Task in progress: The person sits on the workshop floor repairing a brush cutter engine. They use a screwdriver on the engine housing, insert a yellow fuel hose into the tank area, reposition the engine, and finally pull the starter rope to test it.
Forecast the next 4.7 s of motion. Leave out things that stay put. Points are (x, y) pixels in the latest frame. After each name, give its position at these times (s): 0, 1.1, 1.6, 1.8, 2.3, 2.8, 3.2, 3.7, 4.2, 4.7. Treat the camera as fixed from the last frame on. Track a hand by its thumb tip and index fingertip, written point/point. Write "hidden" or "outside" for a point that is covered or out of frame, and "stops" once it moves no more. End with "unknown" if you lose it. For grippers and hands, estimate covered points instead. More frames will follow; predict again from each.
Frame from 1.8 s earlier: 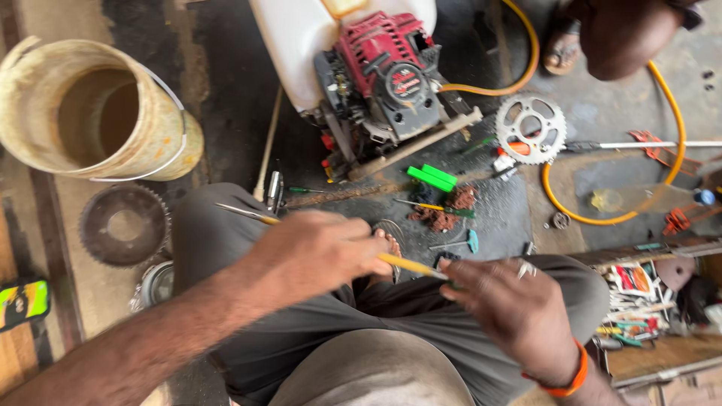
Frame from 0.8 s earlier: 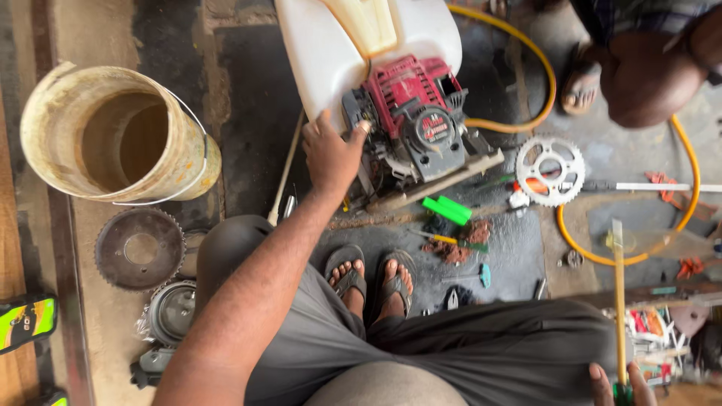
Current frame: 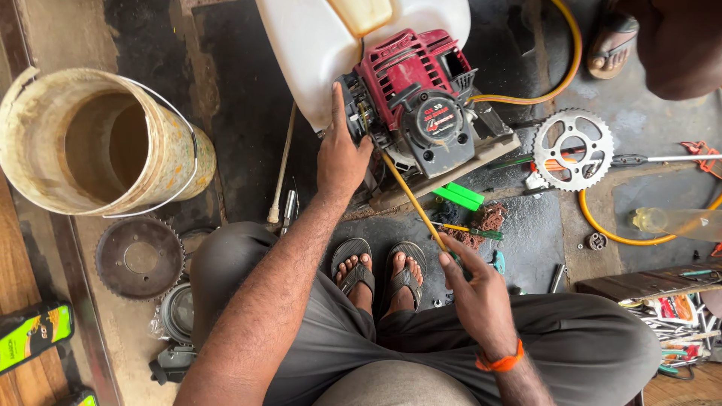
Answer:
long screwdriver with yellow shaft and green handle: (424, 215) (416, 202) (410, 194) (411, 188) (420, 194) (409, 207) (394, 209) (410, 212) (415, 203) (422, 200)
left hand: (367, 141)/(330, 85) (364, 142)/(329, 84) (366, 145)/(325, 92) (366, 143)/(322, 89) (366, 144)/(323, 93) (377, 145)/(392, 153) (381, 144)/(389, 155) (387, 144)/(400, 155) (384, 141)/(399, 151) (396, 152)/(411, 158)
right hand: (440, 259)/(443, 236) (433, 247)/(437, 226) (428, 243)/(434, 218) (434, 245)/(441, 220) (440, 241)/(444, 216) (435, 240)/(418, 232) (417, 245)/(396, 253) (434, 246)/(411, 251) (436, 243)/(424, 240) (450, 227)/(431, 229)

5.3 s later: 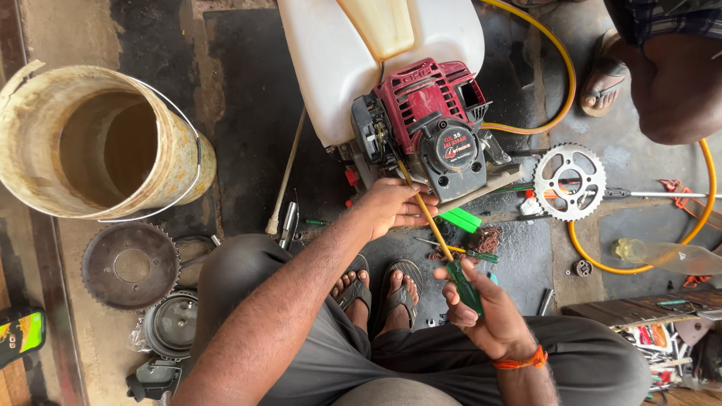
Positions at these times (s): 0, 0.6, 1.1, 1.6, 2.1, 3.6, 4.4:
right hand: (469, 266)/(444, 275) (465, 273)/(459, 264) (457, 270)/(456, 253) (464, 265)/(447, 263) (446, 272)/(441, 261) (467, 273)/(446, 269) (450, 262)/(433, 266)

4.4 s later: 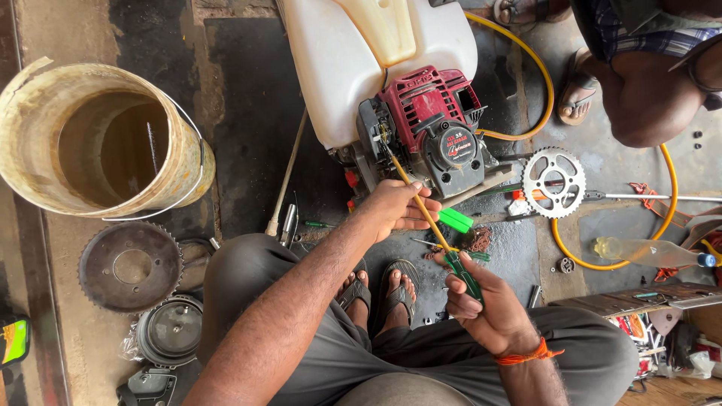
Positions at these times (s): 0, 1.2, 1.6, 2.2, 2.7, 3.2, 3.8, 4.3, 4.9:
long screwdriver with yellow shaft and green handle: (432, 222) (428, 221) (424, 217) (424, 216) (434, 220) (446, 246) (442, 242) (444, 233) (444, 217)
left hand: (418, 180)/(426, 195) (368, 113)/(361, 95) (366, 116)/(363, 96) (368, 107)/(367, 99) (373, 107)/(371, 101) (400, 175)/(394, 172) (405, 184)/(398, 166) (402, 186)/(403, 171) (404, 181)/(412, 176)
right hand: (460, 251)/(442, 256) (445, 254)/(447, 246) (446, 243)/(437, 239) (432, 258)/(436, 230) (456, 250)/(441, 232) (463, 287)/(465, 262) (453, 271)/(453, 247) (464, 269)/(464, 245) (486, 270)/(471, 230)

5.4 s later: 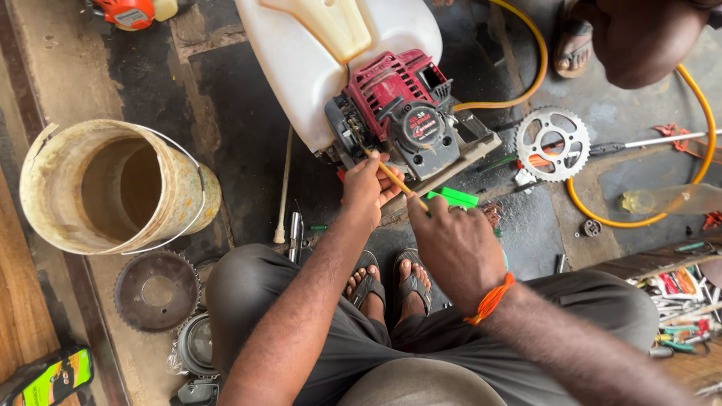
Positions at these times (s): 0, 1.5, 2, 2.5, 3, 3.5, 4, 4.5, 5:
left hand: (373, 154)/(387, 157) (378, 172)/(394, 173) (395, 173)/(396, 185) (388, 180)/(401, 182) (371, 166)/(387, 175) (383, 170)/(399, 182) (389, 170)/(399, 182) (392, 172)/(402, 184) (397, 170)/(403, 185)
right hand: (432, 230)/(424, 198) (421, 242)/(420, 214) (420, 246)/(434, 220) (431, 232)/(431, 220) (426, 222)/(419, 225) (432, 217)/(420, 226) (422, 224)/(416, 226) (422, 235)/(427, 226) (431, 234)/(441, 225)

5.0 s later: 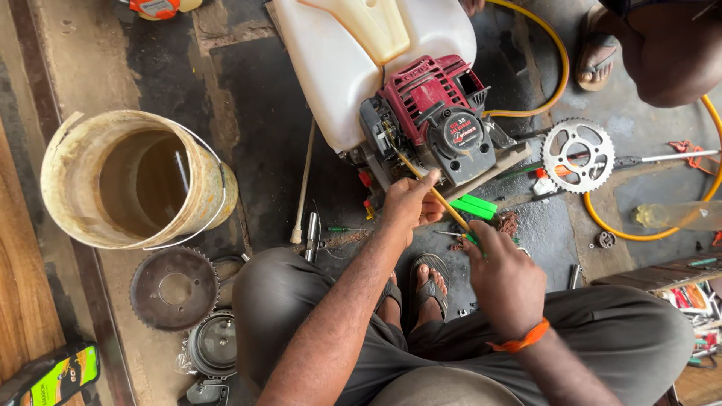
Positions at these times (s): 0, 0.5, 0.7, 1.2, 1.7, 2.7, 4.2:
long screwdriver with yellow shaft and green handle: (448, 206) (446, 207) (444, 203) (443, 206) (449, 213) (470, 220) (460, 202)
left hand: (430, 175)/(433, 190) (431, 176)/(435, 188) (396, 156)/(395, 172) (369, 108)/(366, 94) (374, 109)/(365, 95) (430, 170)/(434, 177) (442, 180)/(461, 186)
right hand: (470, 242)/(478, 233) (463, 256)/(471, 229) (467, 231)/(458, 226) (458, 243)/(461, 219) (460, 239)/(463, 222) (484, 258)/(485, 232) (487, 221)/(470, 221)

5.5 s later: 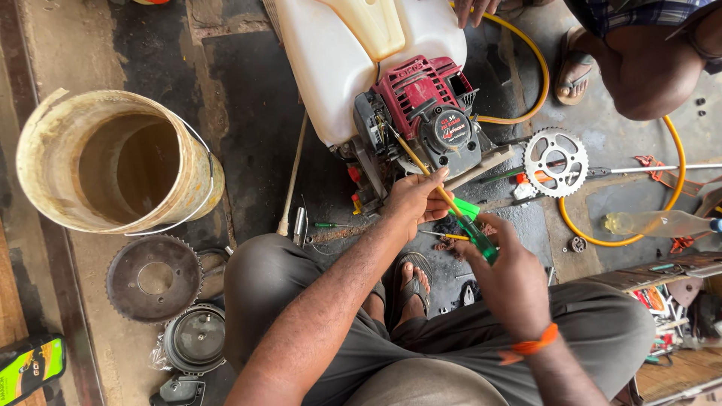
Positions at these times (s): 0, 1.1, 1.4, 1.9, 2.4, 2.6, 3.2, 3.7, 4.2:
long screwdriver with yellow shaft and green handle: (444, 195) (436, 190) (434, 183) (443, 194) (438, 185) (435, 190) (435, 185) (441, 196) (436, 203)
left hand: (441, 170)/(442, 186) (362, 109)/(354, 103) (370, 102)/(362, 88) (368, 102)/(363, 87) (363, 109)/(362, 92) (366, 103)/(363, 86) (366, 97)/(364, 92) (370, 100)/(360, 94) (411, 163)/(415, 167)
right hand: (468, 242)/(479, 231) (452, 226)/(456, 210) (452, 226)/(451, 200) (456, 222)/(459, 212) (462, 216)/(453, 207) (460, 215)/(446, 207) (452, 226)/(451, 203) (465, 221)/(450, 208) (456, 235)/(449, 218)

